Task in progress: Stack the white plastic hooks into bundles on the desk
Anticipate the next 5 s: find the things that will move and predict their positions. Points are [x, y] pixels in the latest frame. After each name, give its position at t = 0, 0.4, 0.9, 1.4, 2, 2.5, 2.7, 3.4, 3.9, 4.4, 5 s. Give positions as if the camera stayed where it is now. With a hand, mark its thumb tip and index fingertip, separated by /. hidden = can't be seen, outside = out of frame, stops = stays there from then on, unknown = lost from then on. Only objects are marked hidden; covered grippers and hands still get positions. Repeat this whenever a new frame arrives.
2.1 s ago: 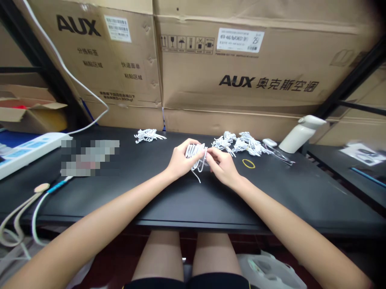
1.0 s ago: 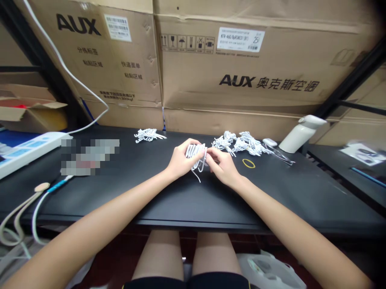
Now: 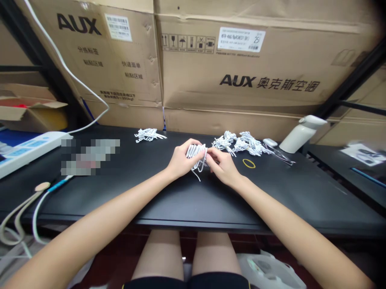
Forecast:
bundle of white plastic hooks: [197, 153] [197, 153] [197, 153] [196, 152] [195, 151] [195, 152] [194, 152] [181, 148] [182, 148] [183, 149] [187, 148]
white plastic hook: [196, 174] [196, 174] [196, 174] [196, 174] [196, 174] [196, 174] [196, 174] [196, 174] [196, 171] [201, 170] [206, 171]
white plastic hook: hidden hidden hidden hidden [181, 174] [181, 174] [181, 174] [181, 174] [186, 169] [194, 171] [196, 164]
left hand: [206, 153]/[202, 149] [206, 153]/[202, 149] [205, 152]/[201, 148] [204, 149]/[200, 146] [203, 147]/[198, 146] [205, 150]/[201, 146] [206, 152]/[200, 146] [187, 135]/[183, 140] [187, 136]/[183, 141] [189, 136]/[184, 141] [197, 140]/[190, 141]
right hand: [205, 157]/[202, 157] [205, 157]/[203, 157] [206, 155]/[203, 156] [206, 152]/[204, 160] [203, 158]/[199, 152] [202, 159]/[197, 159] [200, 163]/[197, 160] [203, 158]/[202, 157] [200, 174]/[188, 165] [203, 173]/[196, 169] [199, 162]/[201, 165]

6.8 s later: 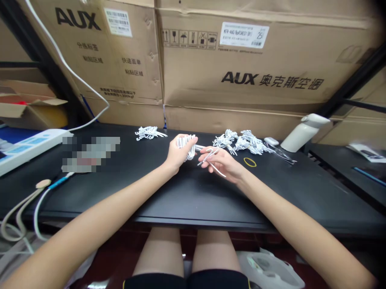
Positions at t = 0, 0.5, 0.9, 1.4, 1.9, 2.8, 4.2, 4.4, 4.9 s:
bundle of white plastic hooks: [188, 146] [189, 146] [188, 146] [188, 146] [186, 145] [196, 150] [191, 147] stops
white plastic hook: [216, 169] [221, 164] [213, 161] [213, 160] [216, 154] [211, 161] [208, 158] stops
white plastic hook: [206, 157] [208, 157] [218, 155] [217, 155] [217, 151] [213, 157] [211, 153] stops
left hand: [199, 138]/[192, 140] [199, 138]/[192, 140] [199, 138]/[192, 140] [198, 138]/[191, 139] [196, 134]/[189, 137] [208, 148]/[200, 144] [203, 142]/[195, 141] [207, 147]/[199, 143] [204, 144]/[197, 142]
right hand: [205, 158]/[201, 153] [206, 155]/[202, 152] [205, 160]/[202, 153] [210, 158]/[205, 148] [214, 142]/[216, 141] [205, 150]/[211, 156] [209, 148]/[207, 149] [206, 151]/[205, 151] [204, 152]/[207, 153]

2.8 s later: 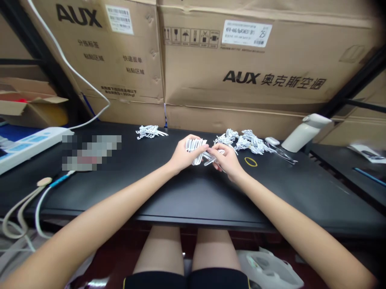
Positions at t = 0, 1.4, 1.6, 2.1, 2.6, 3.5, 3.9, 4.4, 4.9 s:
white plastic hook: [212, 160] [209, 157] [207, 160] [208, 160] [204, 160] [206, 149] [210, 154] stops
right hand: [206, 149]/[212, 155] [210, 147]/[208, 148] [207, 150]/[206, 150] [205, 151]/[208, 152] [203, 149]/[204, 152] [203, 153]/[205, 151] [202, 158]/[202, 150] [204, 154]/[204, 151] [205, 155]/[203, 153]

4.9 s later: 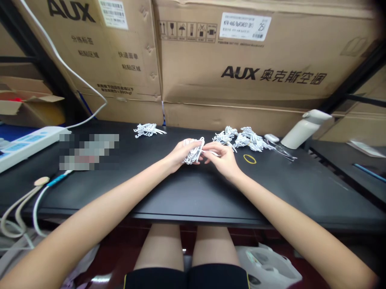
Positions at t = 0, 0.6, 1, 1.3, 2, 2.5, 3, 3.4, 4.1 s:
white plastic hook: [210, 152] [207, 155] [209, 156] [209, 156] [210, 159] [216, 154] stops
white plastic hook: hidden hidden hidden hidden [203, 155] [210, 151] [214, 148] [215, 150] [215, 151]
left hand: [204, 143]/[202, 146] [206, 145]/[202, 146] [206, 145]/[203, 146] [205, 145]/[202, 146] [200, 143]/[198, 144] [193, 139]/[193, 142] [194, 135]/[191, 139] [193, 136]/[192, 140] [199, 140]/[195, 143]
right hand: [202, 152]/[201, 151] [203, 150]/[205, 146] [206, 147]/[207, 145] [206, 146]/[206, 144] [206, 146]/[207, 145] [217, 139]/[215, 138] [216, 140]/[219, 139] [215, 141]/[218, 140] [214, 140]/[214, 140]

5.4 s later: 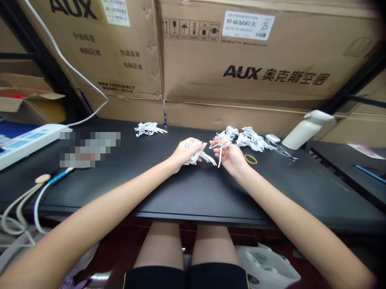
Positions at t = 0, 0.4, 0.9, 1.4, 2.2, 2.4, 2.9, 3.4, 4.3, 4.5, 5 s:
white plastic hook: [220, 154] [214, 151] [219, 149] [221, 153] [211, 153] [213, 150] [216, 149] [218, 150] [214, 157] [215, 155] [217, 152]
white plastic hook: [218, 145] [216, 143] [210, 141] [214, 145] [214, 145] [215, 143] [214, 143] [214, 146] [219, 152] [219, 151] [220, 148]
left hand: [208, 146]/[202, 145] [207, 145]/[201, 145] [211, 153]/[206, 150] [210, 150]/[204, 148] [202, 142]/[200, 145] [202, 140]/[200, 145] [202, 142]/[200, 145] [204, 143]/[200, 146] [211, 150]/[207, 150] [210, 150]/[207, 149] [208, 148]/[206, 149]
right hand: [219, 145]/[217, 142] [217, 147]/[218, 141] [212, 143]/[215, 141] [212, 150]/[214, 144] [212, 143]/[216, 141] [215, 139]/[218, 139] [219, 136]/[218, 140] [216, 138]/[214, 142] [211, 143]/[208, 145] [212, 142]/[208, 145] [214, 141]/[208, 143]

